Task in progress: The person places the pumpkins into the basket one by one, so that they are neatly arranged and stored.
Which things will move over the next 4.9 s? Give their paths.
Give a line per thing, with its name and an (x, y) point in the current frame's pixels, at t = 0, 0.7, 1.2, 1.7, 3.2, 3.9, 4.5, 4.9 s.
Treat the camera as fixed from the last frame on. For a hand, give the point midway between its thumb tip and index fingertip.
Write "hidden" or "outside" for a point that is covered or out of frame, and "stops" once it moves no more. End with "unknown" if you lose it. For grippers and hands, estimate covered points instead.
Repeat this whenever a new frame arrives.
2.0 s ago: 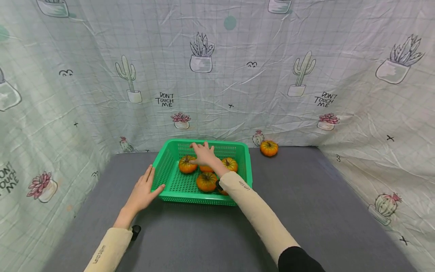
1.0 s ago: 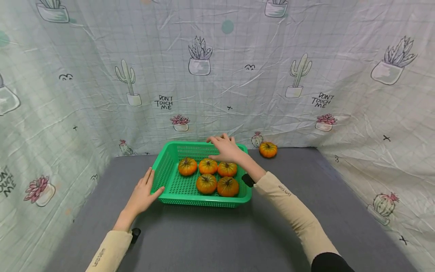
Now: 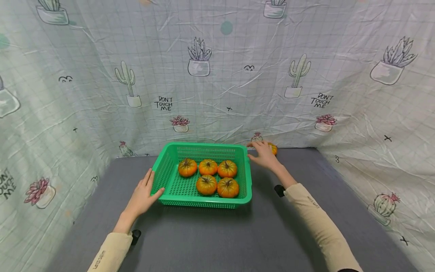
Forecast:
small orange pumpkin: (271, 150) (271, 150) (267, 150) (266, 150) (267, 156) (264, 157) (263, 160) (260, 159)
right hand: (246, 151) (265, 145) (269, 145) (265, 149) (265, 155) (261, 157) (259, 161) (256, 161)

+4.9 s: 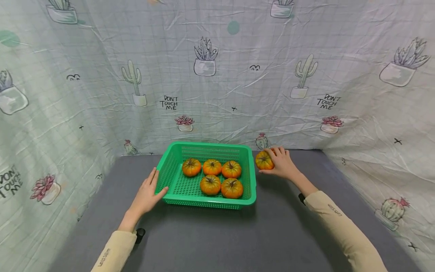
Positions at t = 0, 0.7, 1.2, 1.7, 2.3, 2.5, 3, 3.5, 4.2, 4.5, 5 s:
small orange pumpkin: (265, 160) (247, 159) (231, 160) (215, 160) (199, 160) (194, 163) (188, 168) (189, 173) (188, 181) stops
right hand: (261, 161) (242, 160) (227, 163) (210, 162) (193, 162) (189, 164) (182, 169) (183, 174) (183, 183) stops

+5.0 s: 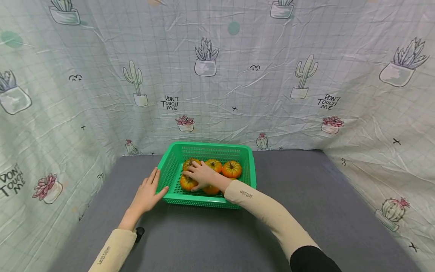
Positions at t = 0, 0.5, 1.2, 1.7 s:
right hand: (184, 183) (185, 183) (191, 180) (197, 172)

